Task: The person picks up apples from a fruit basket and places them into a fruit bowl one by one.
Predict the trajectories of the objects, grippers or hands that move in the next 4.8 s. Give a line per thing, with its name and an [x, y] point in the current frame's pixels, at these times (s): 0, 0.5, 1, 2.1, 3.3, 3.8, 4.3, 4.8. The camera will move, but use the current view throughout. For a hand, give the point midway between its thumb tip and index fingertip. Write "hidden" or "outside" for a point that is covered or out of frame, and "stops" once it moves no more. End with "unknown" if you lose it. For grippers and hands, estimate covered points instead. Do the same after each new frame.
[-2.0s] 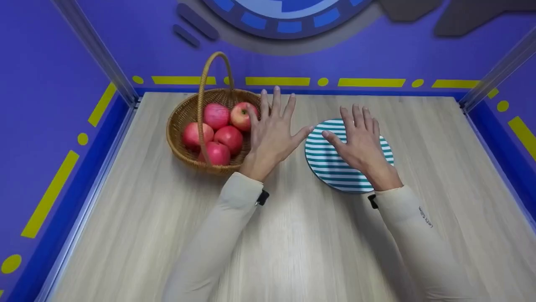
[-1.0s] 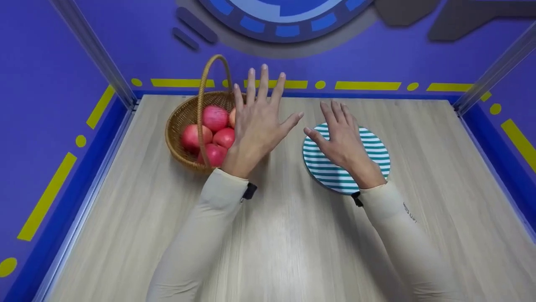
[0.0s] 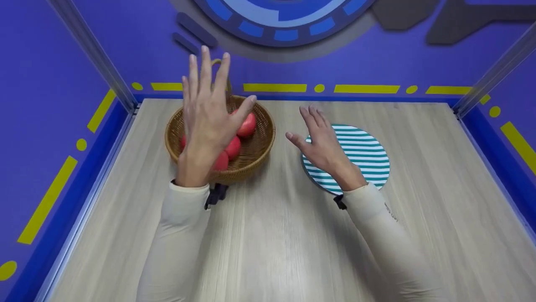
wicker basket with handle: [219, 138] [219, 138] [219, 138] [219, 138] [219, 137] [223, 137] [231, 136] [238, 136]
left hand: [244, 80] [207, 85] [189, 103] [181, 136] [176, 144] [180, 143] [188, 142] [196, 141]

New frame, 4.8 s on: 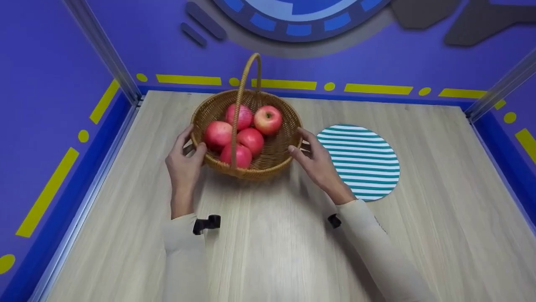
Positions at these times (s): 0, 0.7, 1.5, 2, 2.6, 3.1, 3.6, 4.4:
wicker basket with handle: [246, 134] [252, 134] [261, 135] stops
red-yellow apple: [268, 120] [268, 120] [268, 120] [268, 120] [268, 120] [268, 120] [268, 120] [286, 116]
left hand: [202, 137] [208, 137] [217, 136] [218, 135] [220, 133] [219, 132] [219, 125] [216, 122]
right hand: [296, 141] [302, 141] [310, 141] [310, 142] [308, 133] [295, 123] [288, 126] [284, 125]

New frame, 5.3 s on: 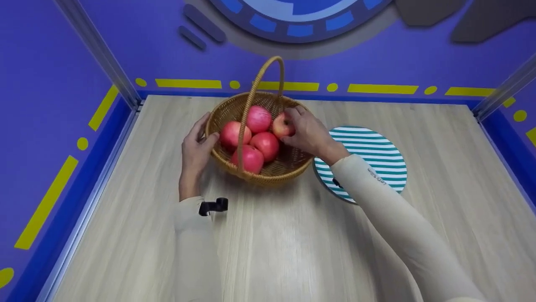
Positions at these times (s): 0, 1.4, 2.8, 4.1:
red-yellow apple: [286, 126] [321, 114] [363, 119] [360, 131]
right hand: [285, 127] [326, 113] [369, 119] [367, 129]

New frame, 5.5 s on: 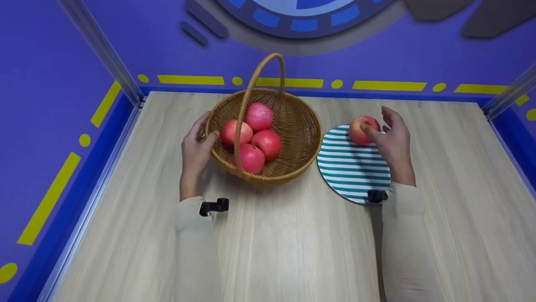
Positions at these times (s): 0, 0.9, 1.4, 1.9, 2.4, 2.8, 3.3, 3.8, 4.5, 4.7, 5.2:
red apple: [266, 143] [266, 143] [266, 143] [266, 143] [266, 143] [266, 143] [266, 143] [268, 143] [273, 140] [272, 135] [274, 127]
right hand: [375, 120] [349, 115] [325, 123] [299, 130] [284, 137] [273, 141] [267, 148] [270, 145] [274, 144] [274, 139] [278, 130]

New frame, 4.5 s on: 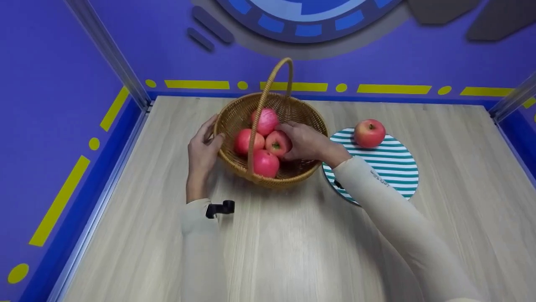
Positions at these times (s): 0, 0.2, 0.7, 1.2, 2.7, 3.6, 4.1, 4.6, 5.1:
red apple: [278, 143] [277, 138] [279, 131] [290, 125] [341, 119] [359, 121] [351, 132] [345, 140] [343, 145]
right hand: [279, 147] [279, 143] [283, 134] [295, 128] [348, 123] [366, 124] [357, 135] [351, 142] [348, 146]

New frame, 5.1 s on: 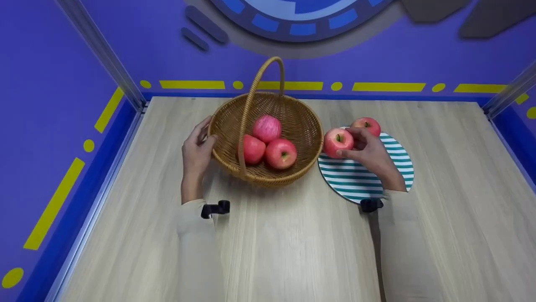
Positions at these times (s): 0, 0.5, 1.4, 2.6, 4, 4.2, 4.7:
right hand: [343, 144] [343, 147] [349, 140] [320, 127] [282, 156] stops

